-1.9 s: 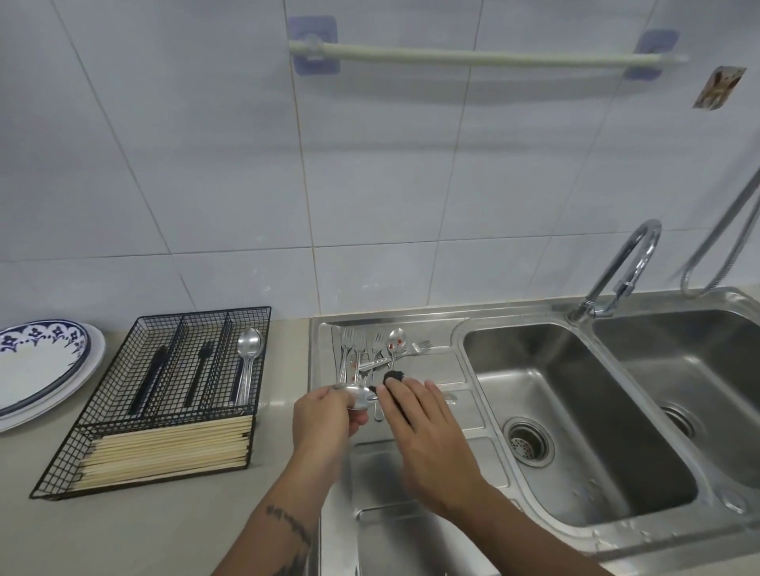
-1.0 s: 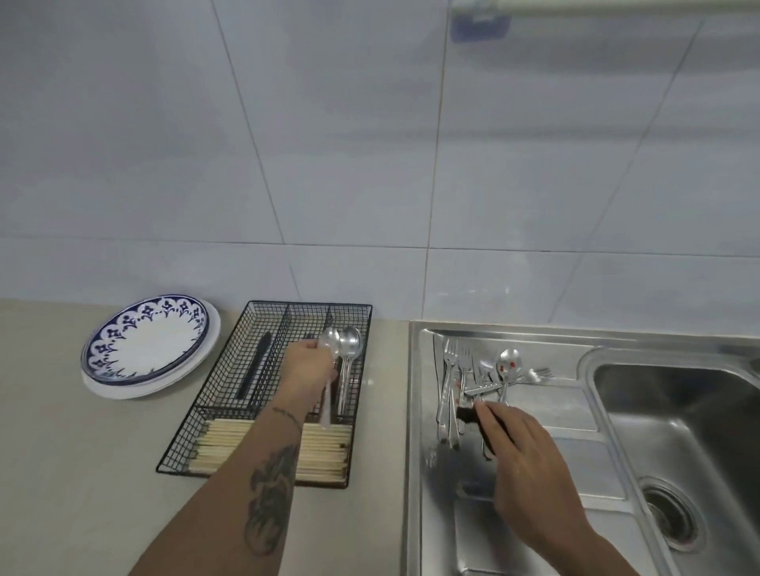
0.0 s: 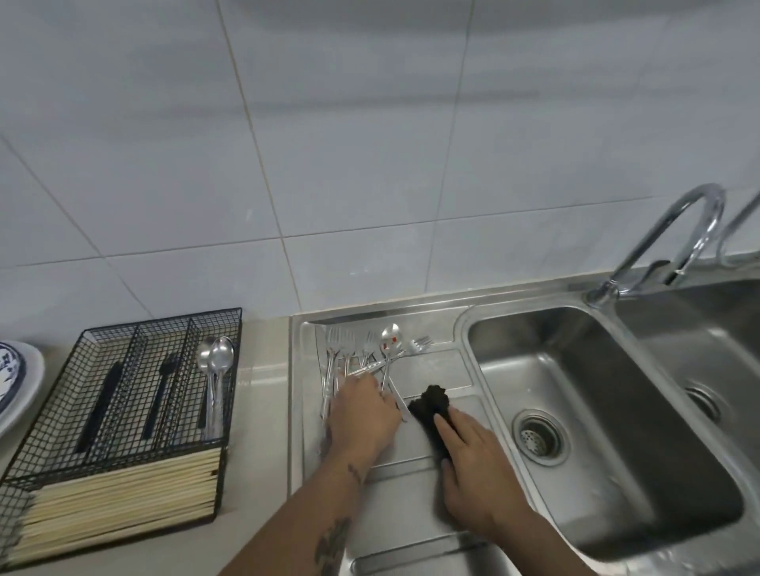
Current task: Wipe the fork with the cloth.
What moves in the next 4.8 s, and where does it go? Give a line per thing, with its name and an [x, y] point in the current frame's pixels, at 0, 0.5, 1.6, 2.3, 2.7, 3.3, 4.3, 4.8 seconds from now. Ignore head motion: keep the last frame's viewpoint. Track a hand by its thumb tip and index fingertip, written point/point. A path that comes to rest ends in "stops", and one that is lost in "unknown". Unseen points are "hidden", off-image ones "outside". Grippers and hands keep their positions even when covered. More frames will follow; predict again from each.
black cloth: [431, 410] [440, 406] [443, 435] [384, 468] [447, 438] [422, 462] [410, 452] [427, 449]
metal spoon: [387, 359] [387, 359] [401, 419] [425, 450] [408, 475] [404, 481] [392, 461] [398, 458]
left hand: [385, 391]/[381, 395] [390, 401]/[365, 386] [377, 462]/[390, 468] [367, 504]/[385, 509] [365, 517]/[386, 528] [395, 492]/[383, 504] [357, 489]/[383, 470] [392, 482]/[400, 488]
right hand: [448, 461]/[437, 414] [442, 465]/[434, 399] [469, 483]/[442, 442] [423, 554]/[385, 486] [485, 512]/[453, 448] [458, 542]/[429, 480] [454, 522]/[418, 456] [464, 530]/[432, 466]

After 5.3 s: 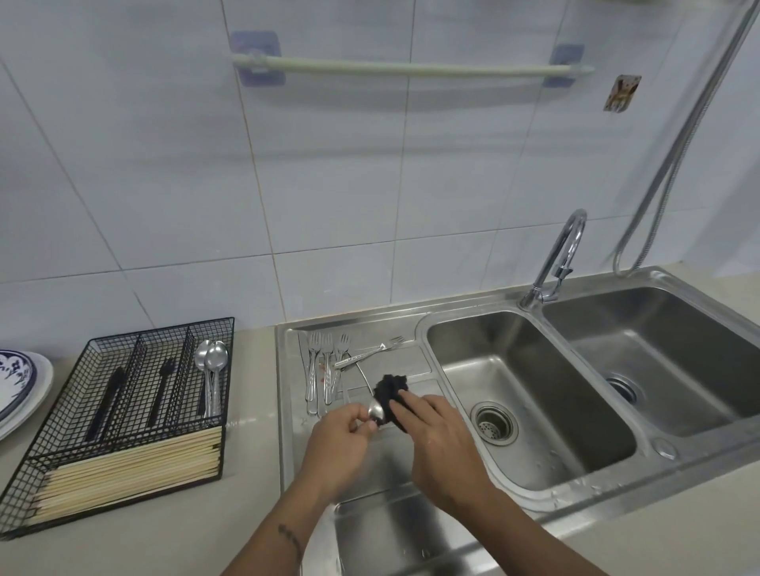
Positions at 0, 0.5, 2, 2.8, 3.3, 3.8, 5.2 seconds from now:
black cloth: [391, 395] [398, 388] [375, 393] [364, 398] [341, 400] [347, 402] [399, 365]
metal spoon: [376, 412] [360, 421] [347, 396] [335, 405] [330, 408] [301, 411] [214, 375]
left hand: [373, 421]/[372, 432] [365, 425]/[363, 414] [350, 394]/[348, 394] [325, 405]/[334, 405] [322, 410]/[333, 409] [287, 406]/[300, 411] [347, 357]/[349, 348]
right hand: [424, 452]/[395, 407] [424, 427]/[400, 385] [399, 447]/[376, 399] [404, 453]/[368, 400] [387, 455]/[344, 398] [384, 458]/[348, 404] [420, 394]/[405, 357]

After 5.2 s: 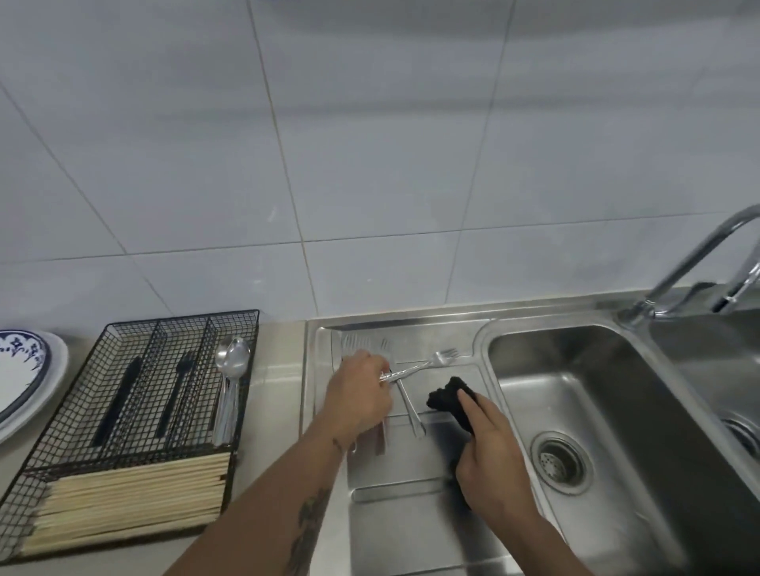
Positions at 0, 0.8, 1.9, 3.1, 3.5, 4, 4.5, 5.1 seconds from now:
black cloth: [451, 400] [433, 408] [414, 471] [425, 549] [430, 542] outside outside [450, 549]
metal fork: [413, 369] [433, 376] [410, 543] [357, 552] [348, 555] [399, 571] [401, 575] [400, 557]
left hand: [385, 378]/[389, 365] [401, 388]/[401, 376] [389, 506]/[394, 529] [385, 530]/[384, 519] [376, 526]/[383, 534] [430, 543]/[437, 541] [387, 516]/[414, 536] [390, 529]/[397, 516]
right hand: [477, 445]/[461, 391] [454, 474]/[433, 429] [477, 552]/[429, 477] outside/[440, 532] outside/[453, 524] outside outside/[452, 556] outside/[449, 529]

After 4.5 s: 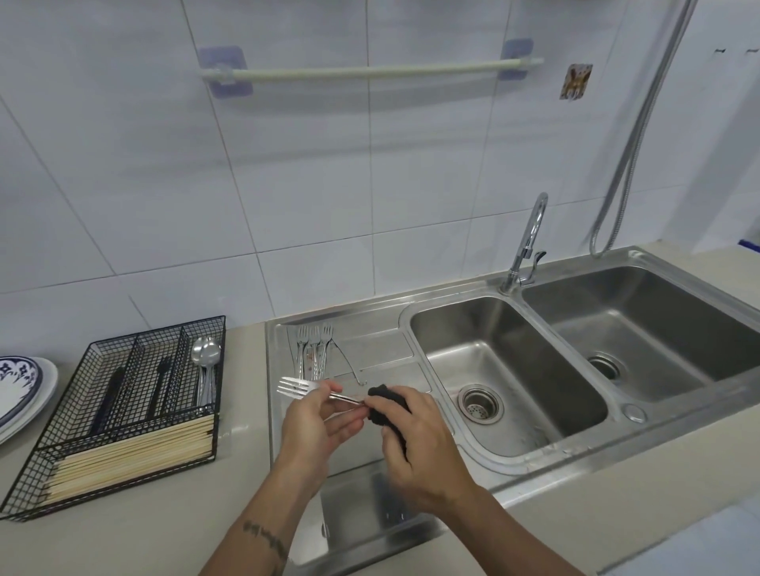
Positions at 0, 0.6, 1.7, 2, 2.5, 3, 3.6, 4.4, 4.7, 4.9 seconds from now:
black cloth: [385, 406] [370, 400] [401, 388] [346, 391] [343, 394] [283, 357] [327, 360] [366, 363] stops
metal fork: [335, 397] [337, 399] [341, 382] [337, 380] [285, 390] [186, 361] [160, 373] [167, 381] stops
left hand: [329, 389]/[345, 393] [333, 401]/[336, 391] [320, 384]/[325, 382] [322, 380]/[329, 383] [260, 387]/[269, 390] [195, 348]/[214, 345] [167, 369]/[169, 361] [307, 359]/[300, 359] [302, 355]/[296, 359] [287, 361]/[285, 361]
right hand: [386, 427]/[367, 394] [386, 424]/[367, 387] [418, 403]/[399, 374] [369, 409]/[349, 381] [371, 432]/[345, 389] [305, 368]/[287, 344] [344, 375]/[326, 349] [380, 380]/[368, 350] [376, 379]/[362, 352] [376, 378]/[360, 346]

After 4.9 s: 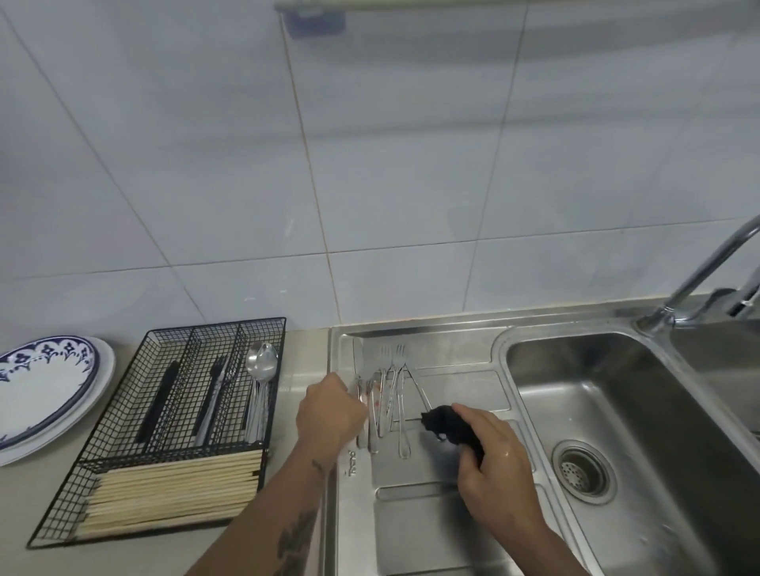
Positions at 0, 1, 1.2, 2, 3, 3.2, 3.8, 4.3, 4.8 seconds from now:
black cloth: [449, 426] [525, 493] [533, 496] [513, 501] [521, 511] [521, 521] [502, 520] [507, 545] [479, 542]
metal fork: [357, 392] [446, 519] [451, 520] [450, 533] [455, 532] [442, 499] [445, 470] [432, 491] [433, 487]
left hand: [351, 396]/[348, 394] [435, 524]/[436, 524] [447, 527]/[452, 526] [422, 528]/[439, 529] [443, 543]/[451, 563] [431, 522]/[440, 546] [437, 463]/[445, 472] [436, 497]/[438, 492] [422, 479]/[432, 474]
right hand: [466, 452]/[449, 406] [571, 555]/[532, 485] [573, 552]/[548, 472] [564, 563]/[528, 487] [568, 558]/[530, 500] [579, 572]/[529, 507] outside/[509, 502] outside/[498, 526] [508, 574]/[478, 507]

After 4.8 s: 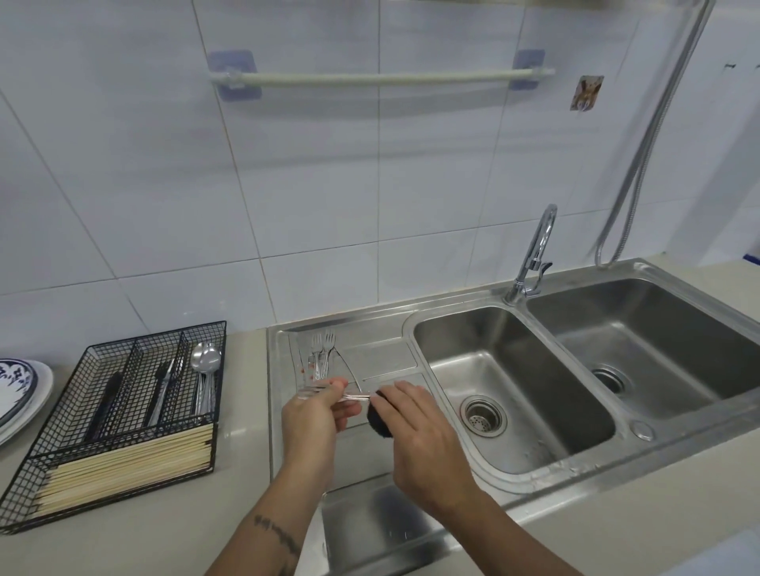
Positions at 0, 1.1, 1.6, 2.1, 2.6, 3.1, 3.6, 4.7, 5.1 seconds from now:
black cloth: [380, 417] [385, 427] [354, 433] [320, 411] [314, 391] [348, 373] [370, 376] [399, 382] [395, 387]
metal fork: [350, 397] [351, 416] [324, 415] [236, 408] [146, 381] [159, 394] stops
metal fork: hidden hidden hidden hidden [328, 369] [328, 369] [328, 369] [337, 358] [357, 390]
left hand: [340, 388]/[347, 383] [349, 406]/[355, 411] [316, 403]/[319, 404] [202, 393]/[221, 399] [152, 358]/[153, 370] [205, 347]/[211, 337] [328, 364]/[325, 364] [333, 364]/[336, 370] [332, 382]/[344, 385]
right hand: [398, 430]/[378, 397] [403, 432]/[382, 409] [374, 442]/[350, 415] [334, 432]/[312, 399] [332, 405]/[307, 382] [361, 389]/[340, 365] [386, 382]/[371, 368] [405, 422]/[405, 382] [410, 403]/[397, 385]

